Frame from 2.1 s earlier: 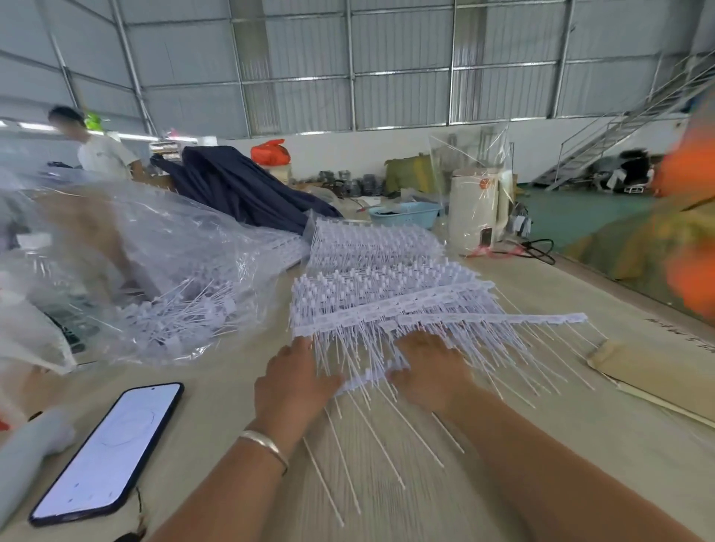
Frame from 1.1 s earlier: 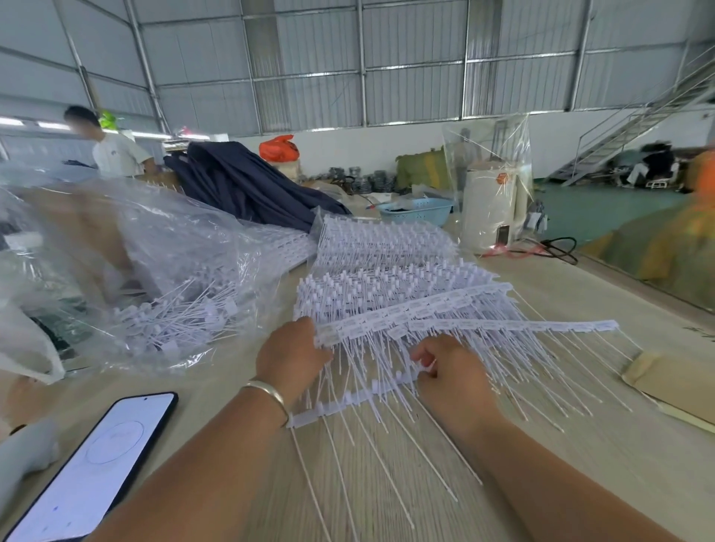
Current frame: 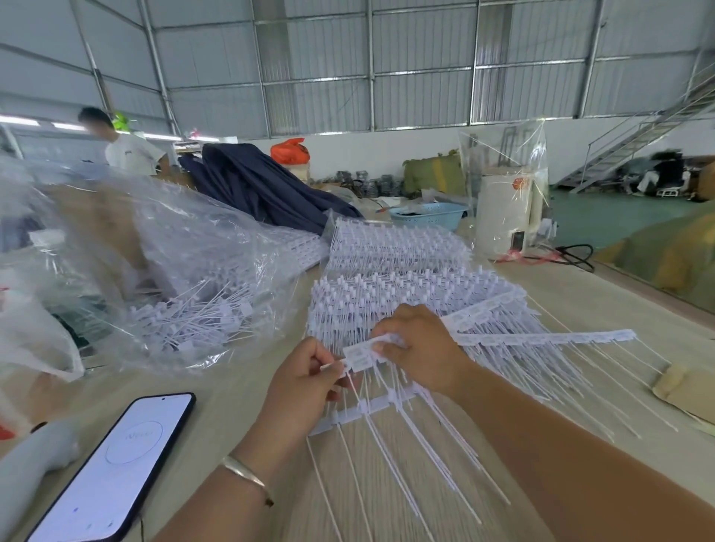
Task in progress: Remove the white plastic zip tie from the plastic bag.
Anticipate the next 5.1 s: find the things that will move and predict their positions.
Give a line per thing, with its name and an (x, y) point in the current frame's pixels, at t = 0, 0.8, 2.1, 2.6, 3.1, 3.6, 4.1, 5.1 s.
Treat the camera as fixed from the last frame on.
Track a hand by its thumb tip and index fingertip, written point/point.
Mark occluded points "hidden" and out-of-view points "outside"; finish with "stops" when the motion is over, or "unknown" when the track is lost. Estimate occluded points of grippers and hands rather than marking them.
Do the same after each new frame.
strip of white plastic zip ties: (436, 327) (458, 303) (460, 326) (463, 322) (472, 317) (465, 331) (465, 327) (469, 326)
strip of white plastic zip ties: (536, 339) (556, 365) (574, 379) stops
left hand: (337, 364)/(328, 371) (367, 339)/(386, 346) (383, 363)/(375, 371) (380, 357)/(366, 362) (387, 351)/(380, 357) (385, 361)/(371, 363) (386, 358)/(391, 349) (386, 356)/(388, 357)
right hand: (373, 340)/(369, 335) (386, 341)/(387, 351) (389, 359)/(392, 374) (396, 357)/(401, 376) (408, 361)/(402, 368) (398, 357)/(394, 368) (397, 348)/(394, 362) (396, 345)/(391, 357)

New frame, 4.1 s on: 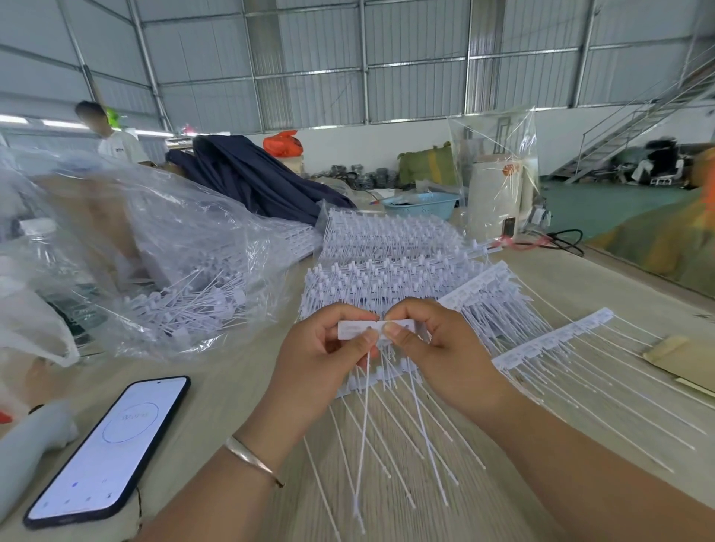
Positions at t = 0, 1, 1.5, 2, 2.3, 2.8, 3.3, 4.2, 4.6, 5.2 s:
strip of white plastic zip ties: (449, 302) (452, 300) (451, 296) (449, 301) (450, 299) (462, 294) (466, 279) (465, 300) (465, 294) (462, 303)
strip of white plastic zip ties: (542, 344) (542, 344) (542, 344) (542, 344) (542, 344) (542, 344) (542, 344) (542, 344) (542, 344) (539, 362)
separated white plastic zip ties: hidden hidden hidden hidden hidden hidden (338, 335) (317, 392) (302, 414) (317, 408)
left hand: (373, 332)/(377, 323) (371, 329)/(373, 329) (362, 336)/(358, 337) (376, 339)/(381, 333) (377, 331)/(378, 334) (374, 331)/(383, 329) (326, 319)/(334, 304) (365, 338)/(363, 336) (368, 334)/(370, 329) (361, 332)/(375, 330)
right hand: (383, 322)/(380, 336) (381, 319)/(377, 331) (378, 329)/(381, 333) (380, 335)/(382, 345) (390, 333)/(392, 348) (391, 332)/(386, 340) (391, 303)/(392, 314) (373, 331)/(374, 328) (376, 326)/(380, 336) (396, 357)/(390, 352)

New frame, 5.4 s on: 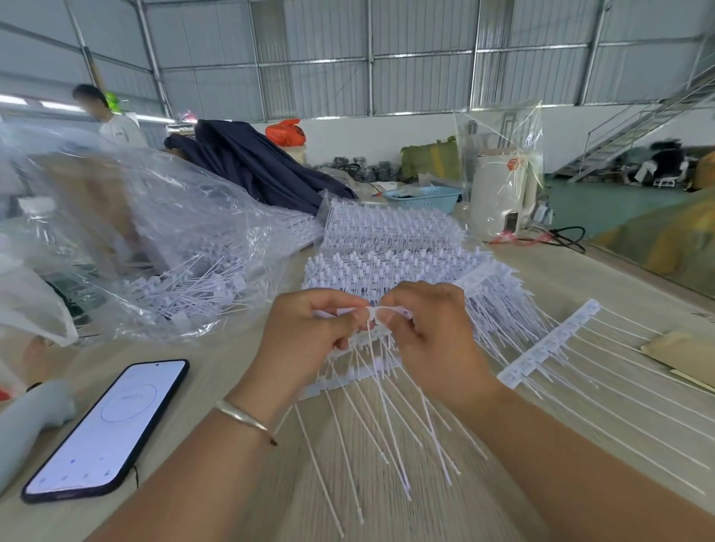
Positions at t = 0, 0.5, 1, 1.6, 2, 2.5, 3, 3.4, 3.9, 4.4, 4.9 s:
strip of white plastic zip ties: (467, 282) (411, 310) (462, 289) (452, 306) (465, 293) (460, 293) (408, 299) (411, 314) (457, 275) (450, 296) (406, 302)
separated white plastic zip ties: (322, 390) (336, 385) (340, 331) (336, 390) hidden hidden hidden (341, 402) (316, 380) (315, 402) (315, 400)
left hand: (367, 313)/(370, 305) (377, 315)/(386, 307) (382, 326)/(386, 323) (380, 311)/(371, 313) (361, 308)/(355, 312) (365, 313)/(370, 312) (368, 303)/(375, 299) (379, 325)/(388, 319) (362, 307)/(361, 305) (341, 321)/(365, 306) (361, 310)/(351, 331)
right hand: (383, 311)/(380, 319) (387, 310)/(386, 316) (389, 311)/(390, 330) (381, 292)/(383, 325) (384, 309)/(381, 313) (385, 328)/(379, 329) (391, 298)/(389, 311) (388, 318)/(386, 329) (384, 301)/(381, 313) (381, 326)/(377, 300) (384, 313)/(401, 295)

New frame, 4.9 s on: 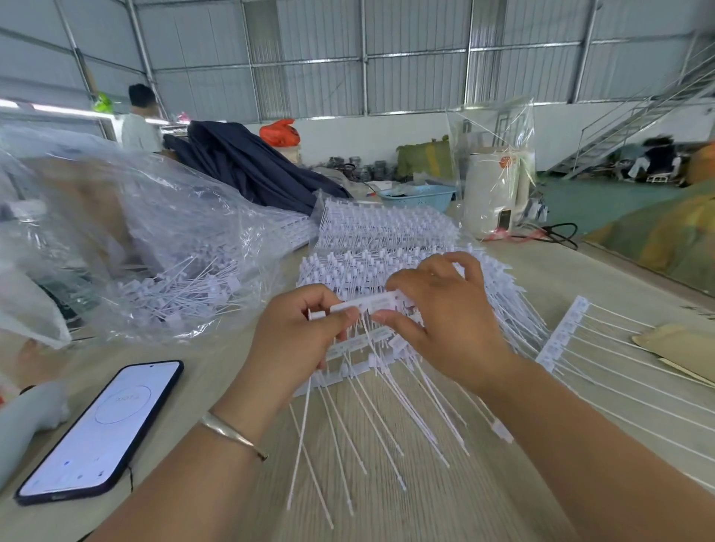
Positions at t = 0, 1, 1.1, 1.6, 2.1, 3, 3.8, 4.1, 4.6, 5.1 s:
strip of white plastic zip ties: (397, 300) (409, 357) (405, 355) (513, 368) (483, 341) (478, 337) (452, 338) (448, 341) (480, 323) (457, 329)
separated white plastic zip ties: (307, 397) (298, 401) (299, 403) (310, 418) (321, 402) (327, 416) (321, 389) (326, 392) (350, 342) (354, 349)
left hand: (352, 308)/(342, 328) (355, 326)/(354, 339) (358, 330)/(369, 337) (366, 344)/(368, 358) (367, 331)/(372, 358) (371, 337)/(376, 355) (375, 324)/(374, 311) (370, 324)/(374, 310) (360, 338)/(366, 310) (351, 350)/(365, 300)
right hand: (375, 310)/(392, 292) (378, 348)/(371, 354) (384, 350)/(375, 357) (375, 343)/(373, 346) (378, 336)/(379, 348) (378, 334)/(386, 339) (384, 316)/(386, 338) (379, 317)/(380, 345) (378, 327)/(386, 340) (377, 352)/(375, 368)

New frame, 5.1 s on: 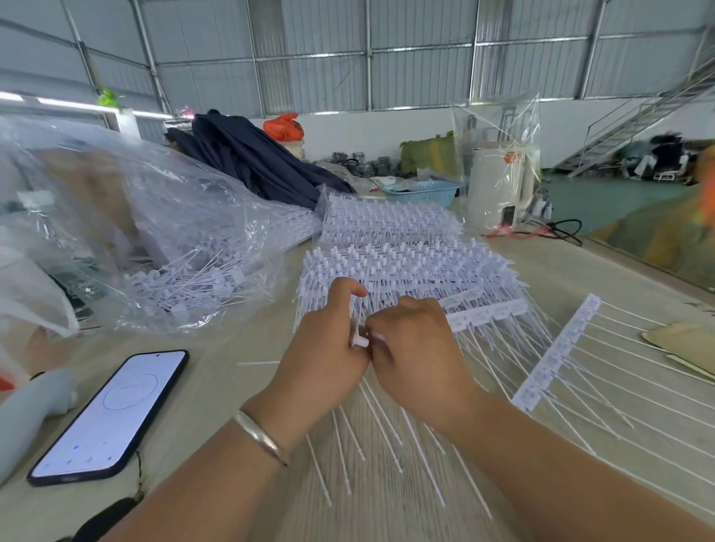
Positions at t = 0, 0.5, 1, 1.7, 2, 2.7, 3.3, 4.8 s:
strip of white plastic zip ties: (460, 321) (424, 320) (437, 307) (424, 322) (457, 323) (477, 305) (461, 295) (420, 306)
separated white plastic zip ties: (357, 340) (317, 382) (312, 367) (348, 376) (349, 370) (347, 377) (341, 380) (350, 377)
left hand: (355, 340)/(369, 292) (358, 315)/(382, 324) (352, 330)/(356, 337) (393, 312)/(347, 313) (371, 307)/(366, 304) (369, 322)/(363, 329) (357, 327)/(347, 334) (372, 312)/(360, 322)
right hand: (381, 342)/(378, 358) (388, 328)/(387, 325) (423, 313)/(423, 318) (393, 326)/(393, 314) (396, 323)/(386, 318) (384, 320)/(393, 334) (378, 334)/(379, 343) (389, 307)/(386, 316)

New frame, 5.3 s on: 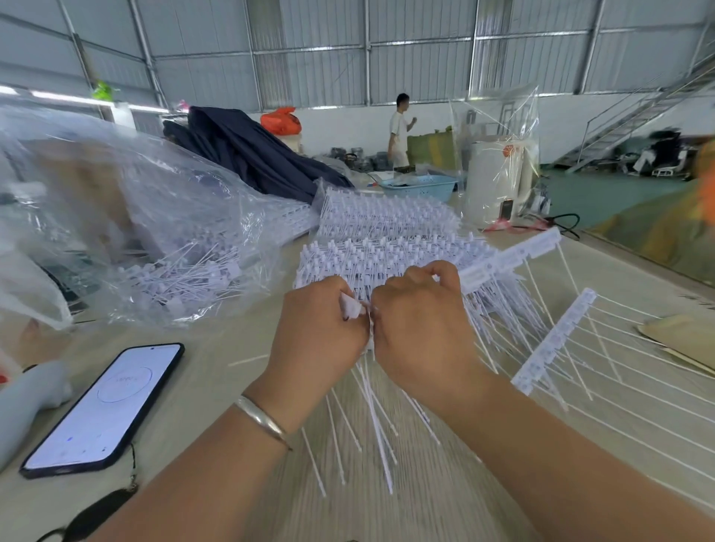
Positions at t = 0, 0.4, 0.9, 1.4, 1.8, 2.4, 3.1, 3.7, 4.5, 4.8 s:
strip of white plastic zip ties: (475, 275) (475, 307) (414, 298) (419, 314) (425, 320) (487, 319) (496, 317) (497, 332) (489, 304) (465, 313)
separated white plastic zip ties: (361, 369) (369, 388) (348, 362) (329, 370) (348, 369) (376, 385) (360, 355) (348, 364) (341, 378) (349, 377)
left hand: (355, 306)/(353, 312) (375, 304)/(359, 312) (367, 295)/(369, 309) (385, 311)/(372, 326) (374, 312)/(357, 327) (373, 309)/(362, 324) (367, 300)/(343, 309) (362, 296)/(368, 309) (373, 305)/(362, 325) (375, 303)/(366, 323)
right hand: (387, 322)/(387, 328) (394, 299)/(382, 306) (384, 300)/(388, 313) (391, 312)/(392, 330) (383, 313)/(390, 332) (385, 296)/(384, 305) (388, 285)/(394, 301) (387, 319)/(382, 286) (388, 301)/(390, 314) (393, 302)/(398, 320)

